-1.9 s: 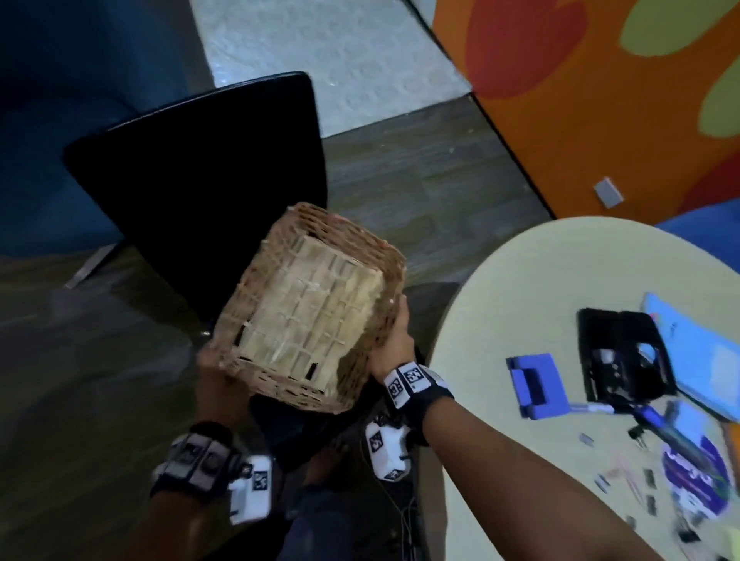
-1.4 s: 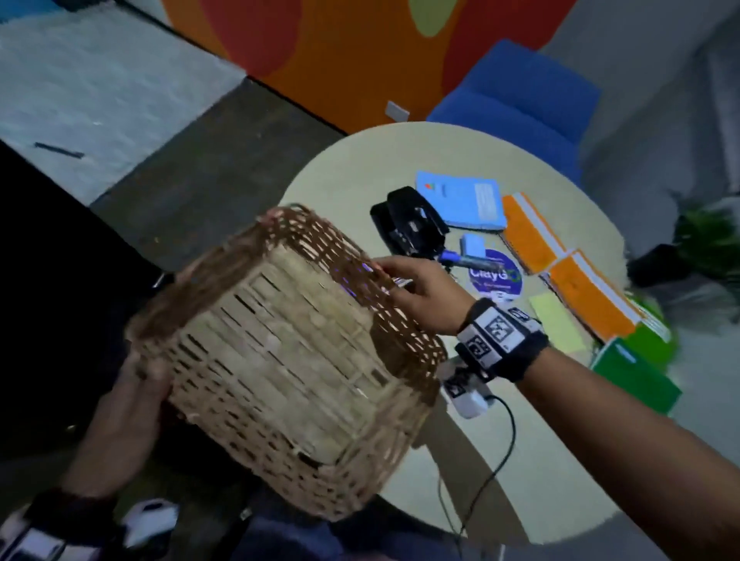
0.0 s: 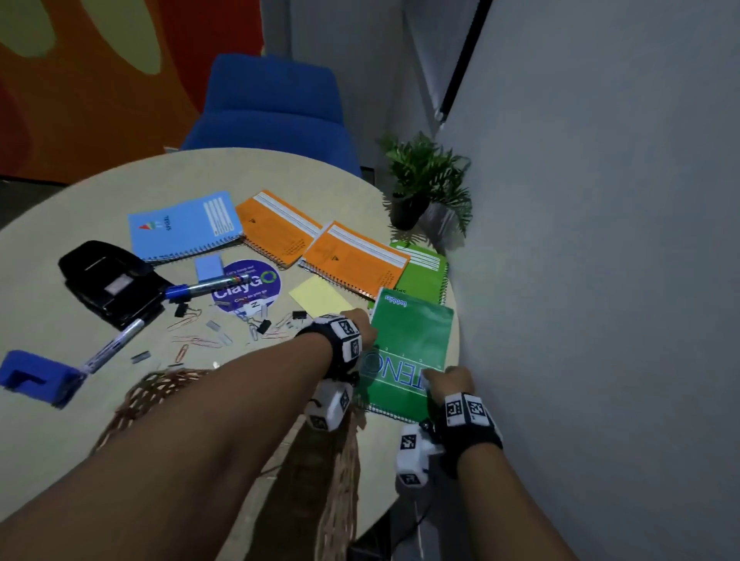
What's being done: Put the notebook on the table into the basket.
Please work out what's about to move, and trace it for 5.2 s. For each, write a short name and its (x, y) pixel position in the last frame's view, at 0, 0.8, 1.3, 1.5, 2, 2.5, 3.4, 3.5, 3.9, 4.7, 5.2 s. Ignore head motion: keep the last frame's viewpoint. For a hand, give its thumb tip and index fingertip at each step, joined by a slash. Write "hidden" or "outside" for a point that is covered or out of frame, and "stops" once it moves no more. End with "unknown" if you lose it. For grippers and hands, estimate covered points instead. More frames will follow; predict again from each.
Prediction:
dark green steno notebook: (407, 353) (300, 324) (79, 501) (71, 497) (128, 468) outside outside outside outside outside hidden
orange spiral notebook: (354, 259) (354, 259) (354, 259) (354, 259) (354, 259) (349, 254) (177, 377) (179, 436) (185, 475) (199, 482) (232, 434)
light green spiral notebook: (421, 273) (421, 273) (421, 273) (421, 273) (421, 273) (421, 273) (421, 273) (421, 273) (410, 282) (411, 266) (166, 500)
left hand: (373, 328)/(366, 332) (288, 291)/(308, 286) (135, 490)/(142, 398) (171, 521)/(208, 438) (176, 524)/(218, 468) (208, 391)/(220, 355) (118, 376)/(137, 357) (120, 413)/(147, 390) (139, 456)/(155, 439) (164, 549)/(211, 481) (80, 448)/(96, 402)
right hand: (424, 372)/(434, 384) (393, 342)/(399, 328) (234, 483)/(232, 465) (226, 485)/(227, 464) (255, 412)/(267, 409) (363, 291)/(362, 274) (248, 334)/(238, 333) (276, 340)/(273, 336) (416, 323)/(417, 315) (432, 312)/(431, 308) (219, 559)/(230, 513)

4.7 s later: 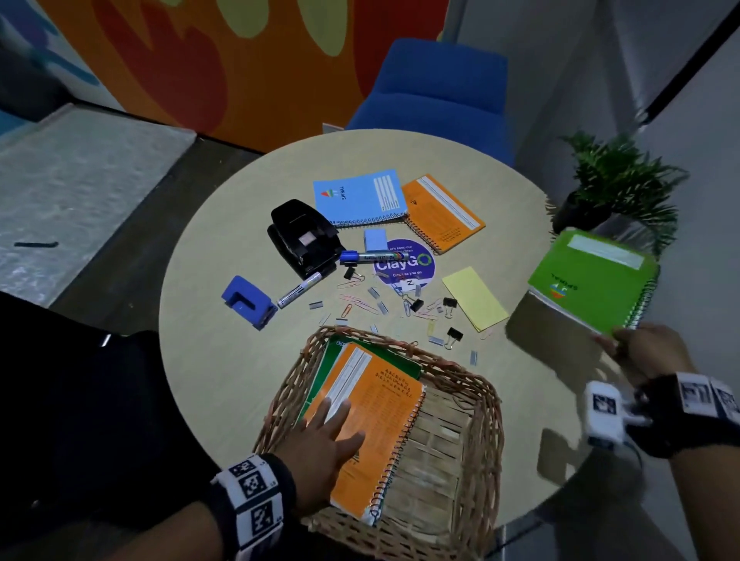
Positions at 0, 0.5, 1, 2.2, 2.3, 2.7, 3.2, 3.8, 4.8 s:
orange spiral notebook: (364, 426) (408, 399) stops
light green spiral notebook: (592, 281) (350, 431) (351, 425) (344, 420) stops
blue spiral notebook: (360, 198) (360, 198) (360, 198) (404, 134) (406, 153) (372, 427) (367, 433) (366, 424) (366, 424)
orange spiral notebook: (442, 213) (442, 213) (442, 213) (442, 213) (442, 213) (442, 213) (442, 213) hidden (408, 231)
left hand: (329, 469)/(367, 428) (306, 368)/(320, 335) (330, 486)/(336, 456) (311, 336)/(325, 323) (311, 336)/(326, 324) (318, 335)/(333, 321) (337, 454)/(375, 420) unknown
right hand: (613, 336)/(619, 332) (382, 497)/(390, 462) (408, 390)/(414, 383) (431, 132)/(436, 127) (448, 143)/(454, 132) (406, 370)/(410, 372) (409, 317)/(424, 320) unknown

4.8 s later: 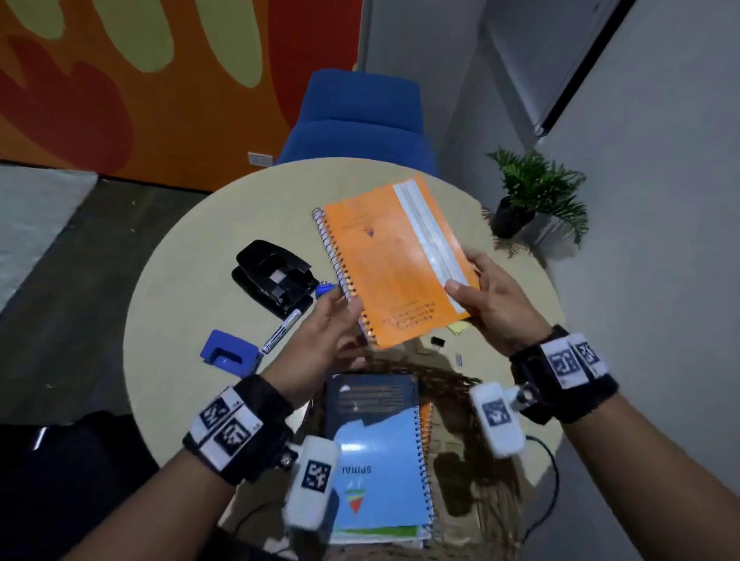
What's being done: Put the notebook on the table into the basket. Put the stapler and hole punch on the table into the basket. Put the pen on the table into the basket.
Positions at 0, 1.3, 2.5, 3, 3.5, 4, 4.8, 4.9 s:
orange spiral notebook: (399, 260) (371, 481) stops
large black hole punch: (275, 276) (275, 276) (318, 334) (352, 404) (369, 396) stops
small blue hole punch: (231, 353) (231, 353) (231, 353) (240, 354) (293, 414) (345, 507) (336, 475) (336, 475)
white marker with black cap: (283, 329) (283, 329) (283, 329) (283, 329) (283, 329) (283, 329) (293, 309) (299, 302)
left hand: (365, 299)/(356, 288) (311, 347)/(308, 326) (230, 325)/(216, 337) (231, 341)/(229, 344) (280, 402)/(280, 412) (263, 338)/(265, 339) (295, 315)/(280, 325) (299, 321)/(292, 315)
right hand: (445, 284)/(448, 251) (382, 409)/(405, 354) (338, 375)/(322, 294) (370, 442)/(353, 356) (310, 427)/(309, 399) (363, 531)/(360, 518) (414, 482)/(416, 475) (432, 455)/(434, 448)

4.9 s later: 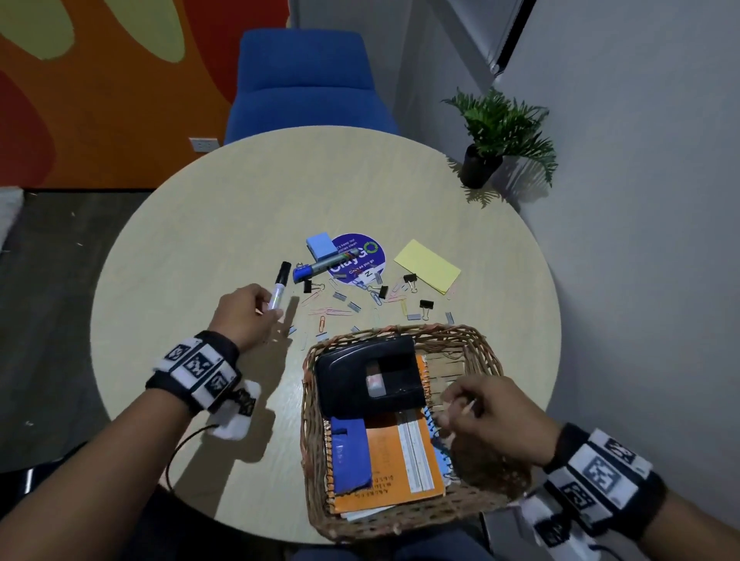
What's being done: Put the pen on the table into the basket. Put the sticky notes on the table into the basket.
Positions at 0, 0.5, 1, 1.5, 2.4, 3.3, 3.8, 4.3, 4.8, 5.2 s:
white marker with black cap: (277, 290) (431, 420) (412, 445) (407, 436) (376, 466) stops
grey marker with blue cap: (323, 265) (323, 265) (323, 265) (328, 260) (390, 397) (399, 452) (406, 471) stops
blue sticky note pad: (321, 245) (321, 245) (321, 245) (321, 245) (321, 245) (328, 248) (376, 272) (391, 355) (406, 439) (406, 439)
yellow sticky note pad: (428, 266) (428, 266) (428, 266) (428, 266) (428, 266) (428, 266) (428, 266) (428, 266) (423, 263) (444, 241)
left hand: (281, 310)/(273, 305) (432, 428)/(418, 386) (304, 304)/(290, 298) (310, 279)/(302, 270) (378, 418)/(365, 409) (337, 258)/(327, 234) (394, 292)/(378, 254) (425, 461)/(429, 430) (418, 438)/(424, 408) (271, 337)/(270, 326)
right hand: (442, 417)/(443, 410) (423, 400)/(428, 383) (434, 425)/(430, 428) (415, 446)/(434, 451) (404, 392)/(395, 383) (373, 449)/(414, 456) (476, 423)/(479, 431) (459, 302)/(462, 297) (431, 284)/(449, 261) (462, 243)/(469, 245)

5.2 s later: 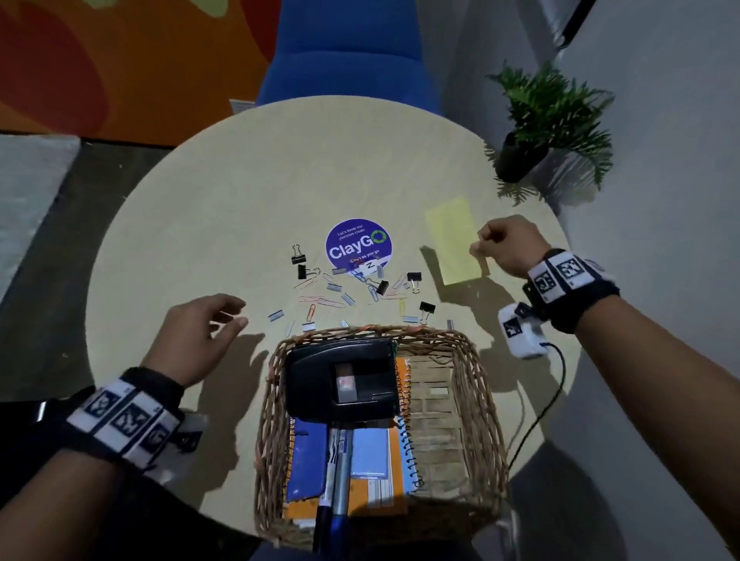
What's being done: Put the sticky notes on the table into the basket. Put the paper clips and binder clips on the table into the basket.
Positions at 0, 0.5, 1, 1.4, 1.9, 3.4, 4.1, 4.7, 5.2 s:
yellow sticky note pad: (454, 241) (437, 419) (433, 439) (438, 443) stops
black binder clip: (303, 272) (303, 272) (303, 272) (303, 272) (303, 272) (308, 249) (440, 422) stops
black binder clip: (414, 278) (414, 278) (414, 278) (414, 278) (414, 278) (412, 276) (425, 359) (439, 452) (439, 452)
left hand: (244, 323)/(245, 311) (284, 314)/(274, 303) (278, 310)/(271, 310) (335, 296)/(321, 287) (454, 439)/(450, 432) (310, 251)/(309, 256) (433, 398)/(437, 383) (291, 333)/(282, 325) (282, 300)/(279, 305)
right hand: (473, 247)/(481, 250) (458, 428)/(464, 433) (454, 436)/(468, 437) (518, 336)/(528, 338) (458, 296)/(450, 295) (412, 280)/(417, 269) (409, 277)/(418, 270) (441, 437)/(438, 431) (449, 330)/(436, 330)

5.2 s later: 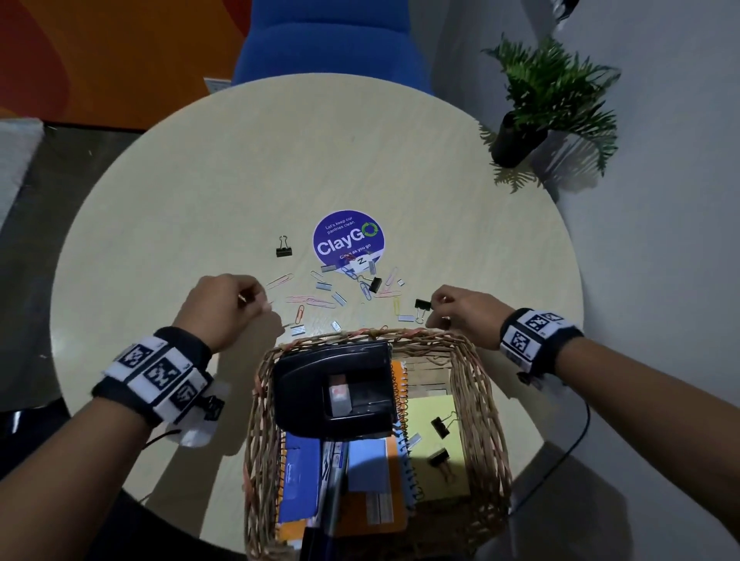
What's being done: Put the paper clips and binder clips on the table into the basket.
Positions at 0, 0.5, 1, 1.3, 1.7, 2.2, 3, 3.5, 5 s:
left hand: (268, 306)/(264, 312) (424, 448)/(423, 458) (299, 322)/(304, 317) (279, 326)/(279, 322) (297, 336)/(302, 329) (337, 304)/(337, 308) (317, 301)/(325, 298) (340, 324)/(332, 324) (414, 449)/(439, 445)
right hand: (447, 329)/(433, 329) (453, 316)/(453, 318) (446, 428)/(444, 440) (427, 364)/(419, 364) (388, 322)/(384, 322) (386, 290)/(395, 291) (430, 334)/(429, 334) (407, 322)/(410, 317) (424, 308)/(414, 309)

